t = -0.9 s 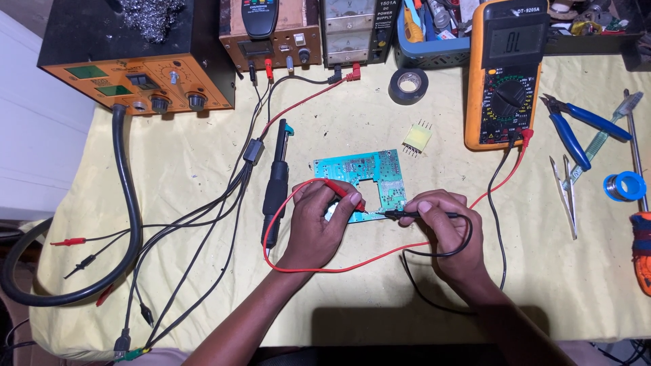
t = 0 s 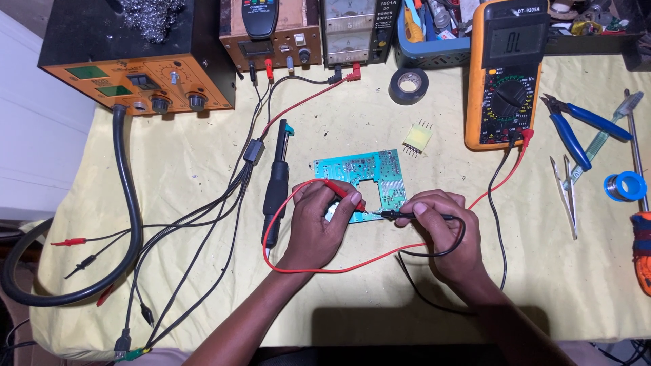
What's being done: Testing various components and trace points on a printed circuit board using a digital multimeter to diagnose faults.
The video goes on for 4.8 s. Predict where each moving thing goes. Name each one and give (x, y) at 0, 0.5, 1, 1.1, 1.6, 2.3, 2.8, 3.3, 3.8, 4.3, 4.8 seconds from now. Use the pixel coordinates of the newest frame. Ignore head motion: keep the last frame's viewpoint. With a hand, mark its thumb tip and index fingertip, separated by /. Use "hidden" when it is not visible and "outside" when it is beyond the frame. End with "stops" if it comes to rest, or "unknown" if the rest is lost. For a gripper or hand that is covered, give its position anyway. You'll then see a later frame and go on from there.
red multimeter probe: (343, 193) (343, 194) (339, 191) (339, 192) (339, 192) (339, 192) (339, 193) (339, 192) (328, 186) (321, 180) (326, 180)
black multimeter probe: (405, 215) (405, 215) (411, 214) (411, 214) (408, 214) (408, 215) (408, 215) (408, 214) (411, 185) (405, 181) (399, 187)
left hand: (357, 193)/(360, 191) (357, 194)/(361, 194) (354, 193)/(358, 195) (354, 193)/(358, 195) (354, 193)/(358, 194) (353, 194)/(357, 194) (353, 194)/(357, 192) (353, 194)/(357, 194) (340, 184)/(347, 162) (331, 180)/(335, 156) (336, 180)/(342, 159)
right hand: (417, 205)/(401, 214) (417, 204)/(402, 213) (424, 203)/(407, 213) (423, 204)/(407, 213) (421, 205)/(405, 214) (422, 204)/(406, 213) (423, 203)/(406, 209) (424, 202)/(405, 207) (415, 192)/(407, 174) (413, 192)/(401, 170) (405, 196)/(394, 177)

